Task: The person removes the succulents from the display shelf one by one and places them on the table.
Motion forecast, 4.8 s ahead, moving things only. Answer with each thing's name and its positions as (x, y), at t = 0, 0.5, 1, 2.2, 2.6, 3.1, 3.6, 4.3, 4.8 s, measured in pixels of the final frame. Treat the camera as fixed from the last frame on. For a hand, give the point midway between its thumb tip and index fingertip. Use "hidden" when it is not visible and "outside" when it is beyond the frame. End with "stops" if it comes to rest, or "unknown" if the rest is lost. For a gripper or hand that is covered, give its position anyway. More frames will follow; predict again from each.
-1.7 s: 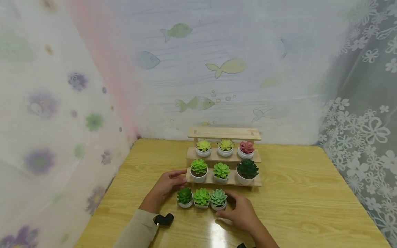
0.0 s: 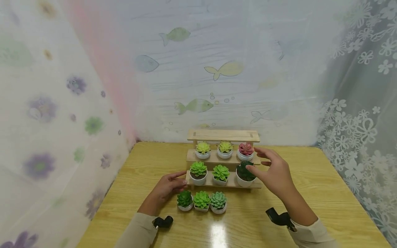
pink succulent in white pot: (246, 151) (246, 151) (246, 150) (245, 151) (247, 150) (251, 146) (253, 149) (252, 163) (250, 175)
right hand: (248, 157) (249, 149) (246, 149) (243, 151) (245, 148) (249, 145) (251, 148) (251, 161) (248, 174)

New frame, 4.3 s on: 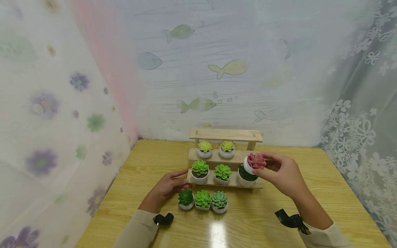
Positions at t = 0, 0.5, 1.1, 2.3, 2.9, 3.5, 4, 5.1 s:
pink succulent in white pot: (255, 163) (253, 175) (250, 187) (241, 203) stops
right hand: (254, 161) (251, 174) (248, 186) (238, 203) stops

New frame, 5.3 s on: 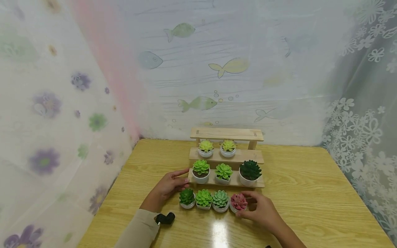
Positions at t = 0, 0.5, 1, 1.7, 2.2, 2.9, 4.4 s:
right hand: (236, 203) (237, 203) (241, 193) (241, 170) (238, 153) (234, 147) (227, 149)

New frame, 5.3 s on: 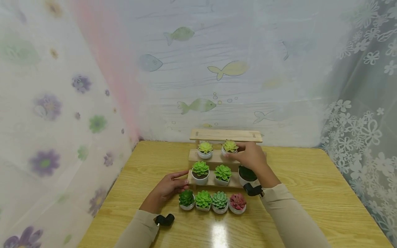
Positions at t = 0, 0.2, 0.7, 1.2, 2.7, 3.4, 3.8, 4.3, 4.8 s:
yellow-green succulent with red tips in white pot: (230, 149) (230, 148) (234, 149) (244, 153) (259, 191) (258, 199) (256, 202) stops
right hand: (228, 149) (229, 149) (234, 150) (244, 154) (259, 191) (257, 200) (256, 203) stops

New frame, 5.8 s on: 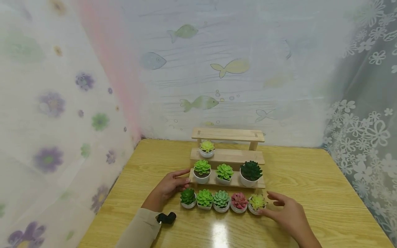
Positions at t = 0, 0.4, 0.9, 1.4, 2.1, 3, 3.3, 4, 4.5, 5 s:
right hand: (260, 200) (261, 194) (258, 184) (250, 173) (240, 157) (222, 149) (218, 148) (209, 149) (206, 151) (204, 155)

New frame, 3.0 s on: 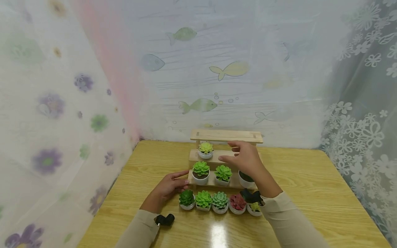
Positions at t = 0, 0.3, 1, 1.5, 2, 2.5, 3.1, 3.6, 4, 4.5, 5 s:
yellow-green succulent in white pot: (206, 150) (206, 150) (206, 150) (206, 150) (205, 150) (207, 155) (210, 153) (215, 154) (220, 155) (227, 161) (234, 164)
left hand: (187, 176) (187, 176) (187, 176) (187, 176) (187, 176) (188, 182) stops
right hand: (221, 150) (216, 149) (208, 150) (205, 152) (203, 156) (205, 159) (211, 160) (213, 155) (217, 155) (224, 161) (232, 163)

